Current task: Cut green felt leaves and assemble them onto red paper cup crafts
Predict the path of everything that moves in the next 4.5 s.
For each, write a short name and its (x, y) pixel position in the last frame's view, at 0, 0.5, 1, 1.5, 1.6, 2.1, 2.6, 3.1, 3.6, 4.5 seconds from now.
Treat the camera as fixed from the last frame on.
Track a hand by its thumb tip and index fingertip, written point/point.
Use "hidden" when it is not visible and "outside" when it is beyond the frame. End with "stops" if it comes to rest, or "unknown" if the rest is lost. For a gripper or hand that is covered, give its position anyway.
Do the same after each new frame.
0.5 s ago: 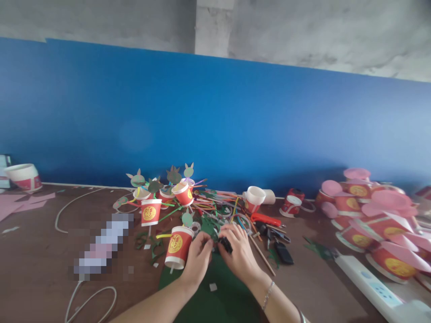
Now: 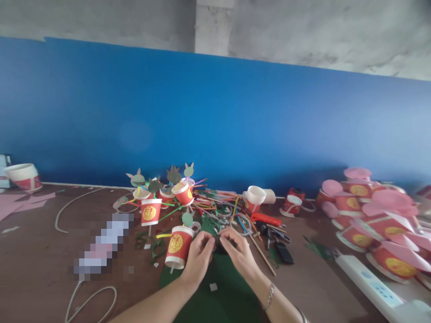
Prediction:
red paper cup craft with green head and straw arms: (179, 247) (179, 247) (180, 247) (170, 226) (174, 221) (191, 225) (198, 226) (200, 228) (184, 223) (193, 225)
small green felt leaf: (217, 236) (220, 235) (221, 236) (221, 231) (222, 225) (227, 205) (227, 196) (219, 200) (217, 205) (214, 210)
left hand: (215, 237)/(212, 244) (217, 243)/(216, 243) (184, 241)/(168, 251) (177, 231)/(171, 226) (182, 226)/(176, 220) (199, 230)/(189, 217) (205, 234)/(198, 221) (206, 235)/(200, 223) (193, 224)/(187, 217) (201, 230)/(194, 218)
right hand: (221, 236)/(221, 245) (224, 235)/(224, 243) (224, 233)/(225, 234) (223, 232)/(225, 236) (225, 227)/(227, 228) (217, 207)/(230, 205) (218, 205)/(226, 199) (215, 204)/(219, 201) (221, 203)/(222, 204) (215, 207)/(219, 209)

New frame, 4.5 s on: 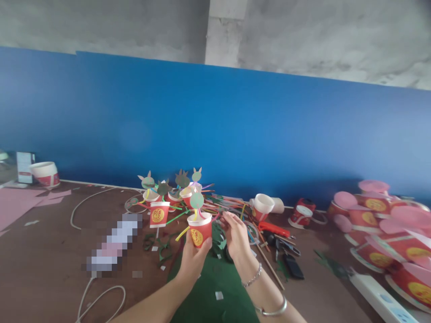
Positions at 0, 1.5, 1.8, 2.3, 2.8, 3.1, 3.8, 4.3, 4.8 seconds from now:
red paper cup craft with green head and straw arms: (200, 231) (207, 233) (209, 235) (210, 236) (210, 237) (210, 237) (211, 237) (210, 238) (206, 234)
left hand: (209, 236)/(201, 223) (215, 242)/(207, 227) (216, 244)/(210, 226) (215, 247)/(210, 227) (215, 247)/(211, 228) (216, 248)/(212, 229) (215, 248)/(211, 227) (216, 249)/(212, 228) (212, 240)/(208, 225)
right hand: (223, 213)/(226, 215) (220, 214)/(220, 219) (224, 216)/(226, 222) (226, 217)/(232, 223) (226, 217)/(230, 224) (226, 217)/(230, 224) (227, 218)/(231, 224) (226, 219)/(230, 225) (221, 221)/(218, 219)

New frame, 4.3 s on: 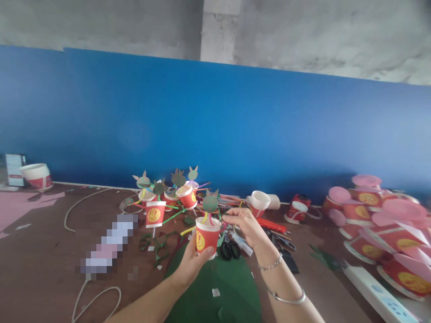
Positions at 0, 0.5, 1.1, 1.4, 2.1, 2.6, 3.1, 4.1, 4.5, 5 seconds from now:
red paper cup craft with green head and straw arms: (207, 236) (202, 232) (204, 233) (203, 233) (204, 233) (200, 230) (203, 231) (200, 231) stops
left hand: (212, 246)/(208, 226) (208, 238)/(204, 223) (208, 243)/(206, 225) (208, 241)/(204, 224) (211, 242)/(206, 224) (208, 237)/(202, 221) (212, 242)/(205, 225) (206, 238)/(203, 222) stops
right hand: (222, 216)/(226, 223) (217, 218)/(214, 217) (215, 222)/(215, 213) (213, 222)/(213, 222) (220, 223)/(217, 227) (215, 219)/(211, 215) (218, 222)/(214, 217) (217, 220)/(213, 223) (215, 220)/(214, 225) (216, 225)/(211, 224)

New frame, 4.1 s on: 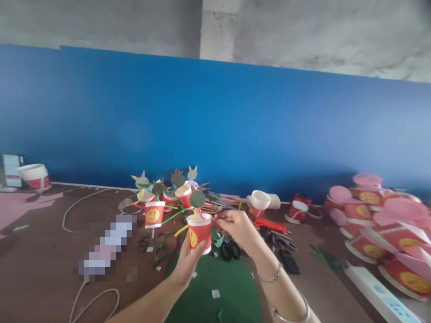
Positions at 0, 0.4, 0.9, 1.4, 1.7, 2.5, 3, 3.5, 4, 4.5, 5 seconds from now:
red paper cup craft with green head and straw arms: (199, 231) (202, 233) (199, 232) (198, 229) (198, 225) (208, 228) (207, 229) (213, 230) (216, 232) (217, 234) (220, 234)
left hand: (205, 239)/(203, 222) (207, 241)/(206, 223) (205, 238)/(203, 222) (206, 238)/(203, 224) (208, 237)/(202, 224) (210, 264)/(215, 264) (211, 271)/(214, 266) (215, 265)/(222, 262) (212, 254)/(213, 258) (211, 235)/(211, 220) (219, 226)/(222, 220)
right hand: (216, 221)/(213, 223) (214, 220)/(214, 226) (216, 226)/(211, 224) (210, 237)/(206, 235) (199, 240)/(198, 225) (206, 231)/(214, 236) (218, 227)/(233, 241) (248, 228)/(245, 234) (249, 233)/(244, 235) (226, 222)/(228, 225) (229, 221)/(228, 225)

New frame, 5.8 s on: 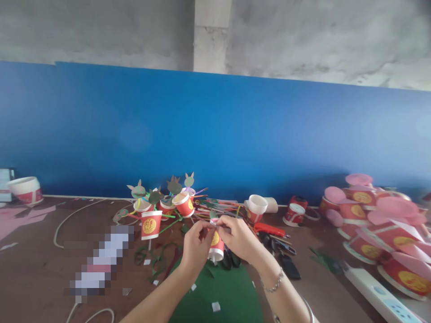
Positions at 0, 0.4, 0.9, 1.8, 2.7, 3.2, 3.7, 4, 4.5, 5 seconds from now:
small white glue bottle: (243, 254) (243, 254) (243, 254) (243, 254) (243, 254) (243, 254) (243, 254) (243, 254) (234, 244) (214, 246)
left hand: (212, 228)/(214, 231) (210, 230)/(212, 234) (214, 226)/(214, 242) (186, 240)/(192, 228) (199, 244)/(202, 249) (202, 248)/(205, 255) (204, 252)/(210, 255) (209, 256)/(211, 259) (200, 243)/(200, 249) (201, 244)/(204, 244)
right hand: (222, 229)/(219, 235) (218, 226)/(218, 231) (239, 233)/(237, 236) (210, 256)/(208, 250) (213, 249)/(209, 250) (213, 247)/(210, 250) (213, 249)/(208, 245) (215, 249)/(209, 252) (238, 245)/(239, 244) (214, 245)/(214, 243)

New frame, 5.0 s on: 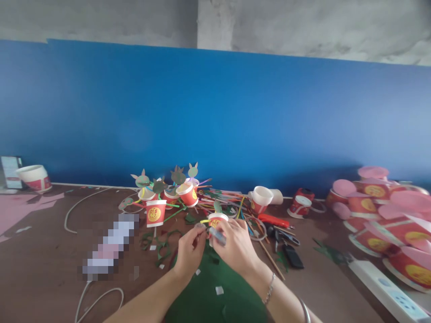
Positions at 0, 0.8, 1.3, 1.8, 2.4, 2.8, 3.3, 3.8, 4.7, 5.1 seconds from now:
small white glue bottle: (218, 236) (231, 227) (249, 241) (249, 241) (249, 241) (249, 241) (249, 241) hidden hidden hidden
left hand: (205, 233)/(208, 233) (204, 231)/(204, 235) (206, 234)/(207, 240) (206, 235)/(208, 241) (207, 236)/(208, 242) (207, 236)/(207, 243) (207, 238)/(208, 243) (207, 241)/(211, 242) (203, 230)/(203, 235) (200, 227)/(200, 230)
right hand: (218, 234)/(218, 233) (226, 224)/(224, 226) (214, 233)/(210, 235) (215, 235)/(209, 236) (214, 236)/(208, 238) (214, 236)/(209, 239) (218, 236)/(215, 240) (238, 220)/(234, 220) (225, 222)/(223, 228) (222, 223)/(228, 221)

